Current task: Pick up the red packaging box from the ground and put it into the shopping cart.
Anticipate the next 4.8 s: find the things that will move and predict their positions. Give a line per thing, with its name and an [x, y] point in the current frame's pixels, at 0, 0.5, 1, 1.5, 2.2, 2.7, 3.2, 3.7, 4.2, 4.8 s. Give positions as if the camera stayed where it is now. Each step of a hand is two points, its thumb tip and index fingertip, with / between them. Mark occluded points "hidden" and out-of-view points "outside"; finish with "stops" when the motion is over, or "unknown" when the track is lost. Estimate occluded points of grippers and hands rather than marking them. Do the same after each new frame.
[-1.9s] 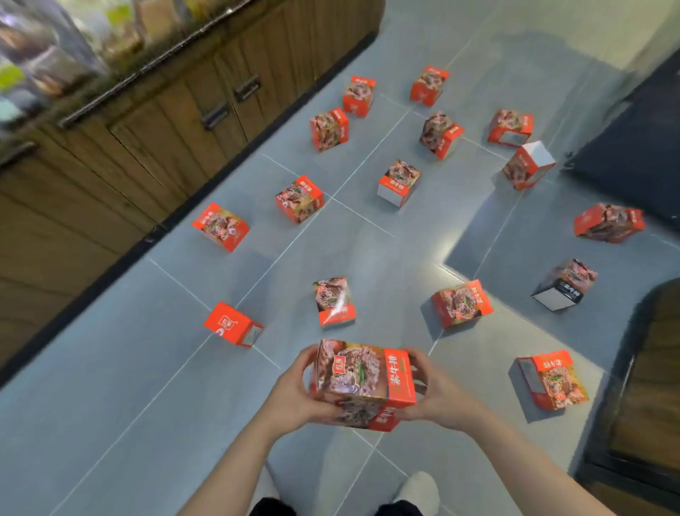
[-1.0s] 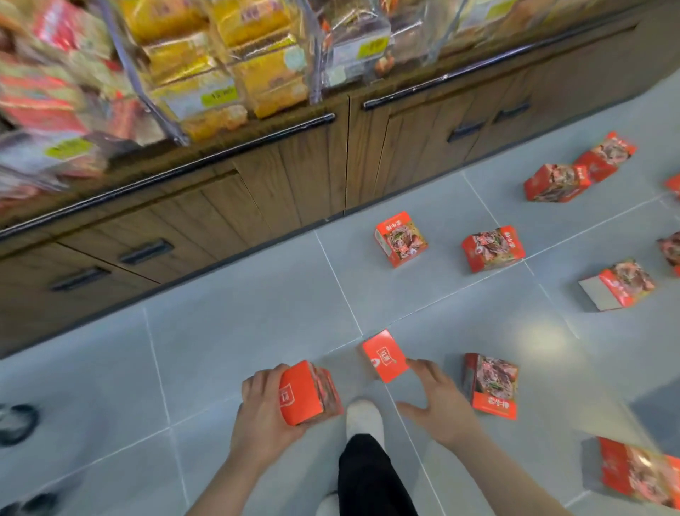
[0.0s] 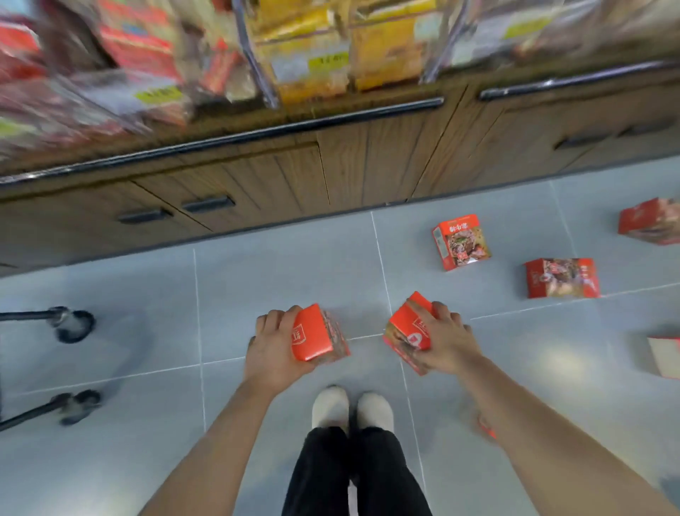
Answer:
red packaging box: [318, 334] outside hidden hidden hidden hidden hidden outside outside outside
red packaging box: [412, 332] [325, 331] hidden hidden hidden hidden hidden outside outside outside
left hand: [327, 363]/[300, 308] outside unknown
right hand: [405, 348]/[412, 298] [350, 389]/[266, 216] unknown

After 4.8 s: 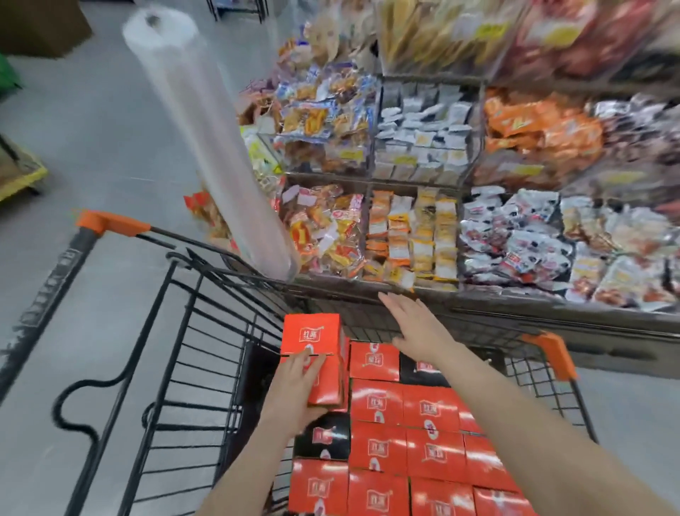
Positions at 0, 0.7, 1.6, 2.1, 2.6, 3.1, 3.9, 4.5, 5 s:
left hand: [326, 425]/[322, 361] [597, 389]/[594, 331] unknown
right hand: [393, 334]/[381, 291] outside unknown

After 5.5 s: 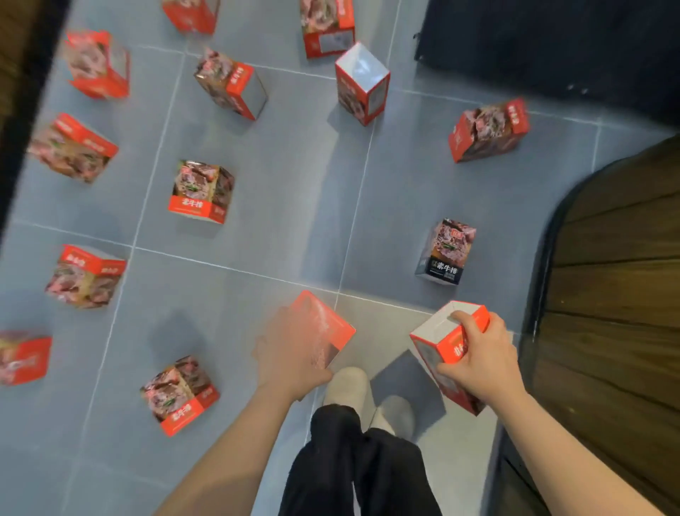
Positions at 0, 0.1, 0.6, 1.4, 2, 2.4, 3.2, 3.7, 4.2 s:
red packaging box: [317, 335] [299, 345] outside hidden hidden hidden hidden hidden hidden
red packaging box: [455, 354] [465, 346] outside hidden hidden hidden hidden hidden hidden
left hand: [332, 371]/[302, 299] [316, 388]/[273, 298] unknown
right hand: [431, 362]/[455, 318] [437, 359]/[463, 296] unknown

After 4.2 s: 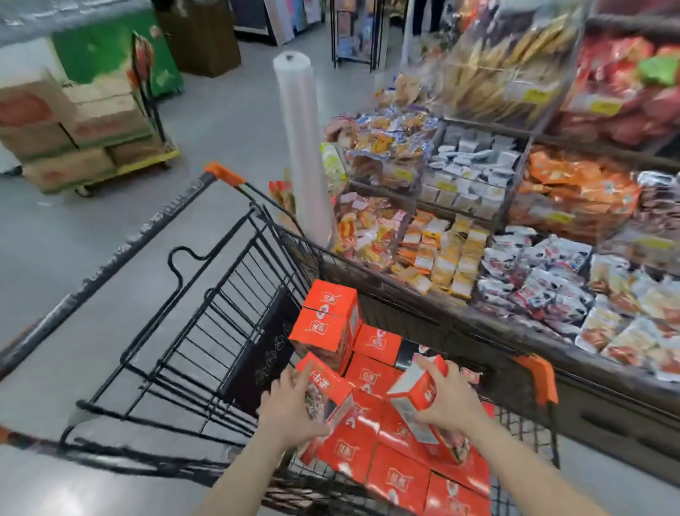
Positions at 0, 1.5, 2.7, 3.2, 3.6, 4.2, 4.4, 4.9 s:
red packaging box: [322, 402] [294, 370] [306, 360] hidden hidden hidden hidden hidden
red packaging box: [429, 410] [368, 323] [369, 318] hidden hidden hidden hidden hidden
left hand: [334, 425]/[312, 355] [325, 366]/[300, 325] [334, 298]/[315, 277] [515, 339]/[521, 289] outside unknown
right hand: [408, 416]/[418, 361] [369, 343]/[386, 312] [393, 316]/[402, 284] [597, 427]/[652, 401] unknown

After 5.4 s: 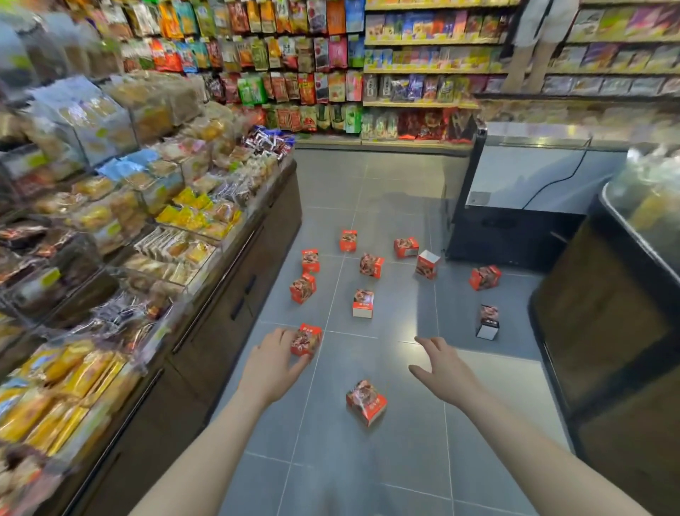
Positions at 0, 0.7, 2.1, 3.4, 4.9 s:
red packaging box: [367, 401] [367, 401] [321, 368] [227, 397] outside
red packaging box: [256, 389] [256, 389] [256, 389] [264, 372] outside
left hand: [310, 354]/[296, 338] [279, 283]/[275, 275] [313, 356]/[307, 350] [233, 380]/[212, 394] outside
right hand: [412, 365]/[418, 337] [360, 313]/[370, 301] [310, 367]/[319, 348] [258, 377]/[251, 362] outside

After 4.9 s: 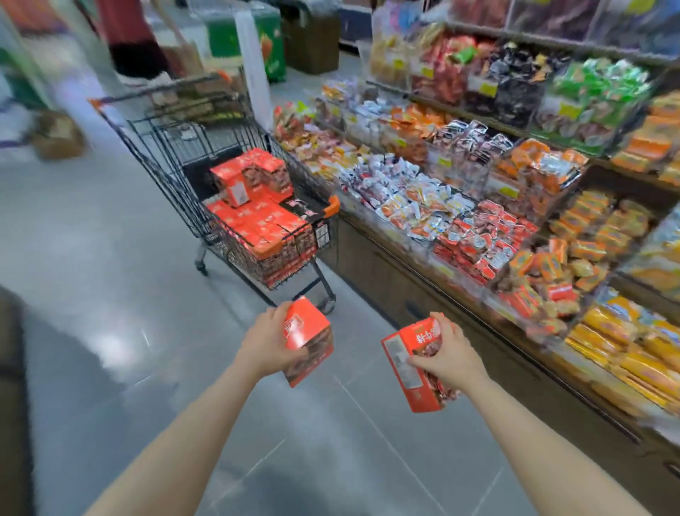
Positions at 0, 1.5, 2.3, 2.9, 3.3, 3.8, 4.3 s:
red packaging box: [306, 339] [208, 172] [217, 192] [206, 189] stops
red packaging box: [421, 365] [248, 180] [246, 175] [219, 174] [217, 161] [230, 145] [239, 165]
left hand: [308, 349]/[292, 303] [193, 161]/[193, 138] [203, 184]/[219, 170] [204, 180]/[227, 161] [218, 164]/[234, 147] [219, 153]/[241, 134] [223, 167]/[238, 157]
right hand: [405, 359]/[431, 314] [238, 177]/[263, 161] [237, 173]/[266, 166] [212, 167]/[250, 168] [212, 148]/[247, 151] [221, 158]/[250, 139] [232, 170]/[257, 161]

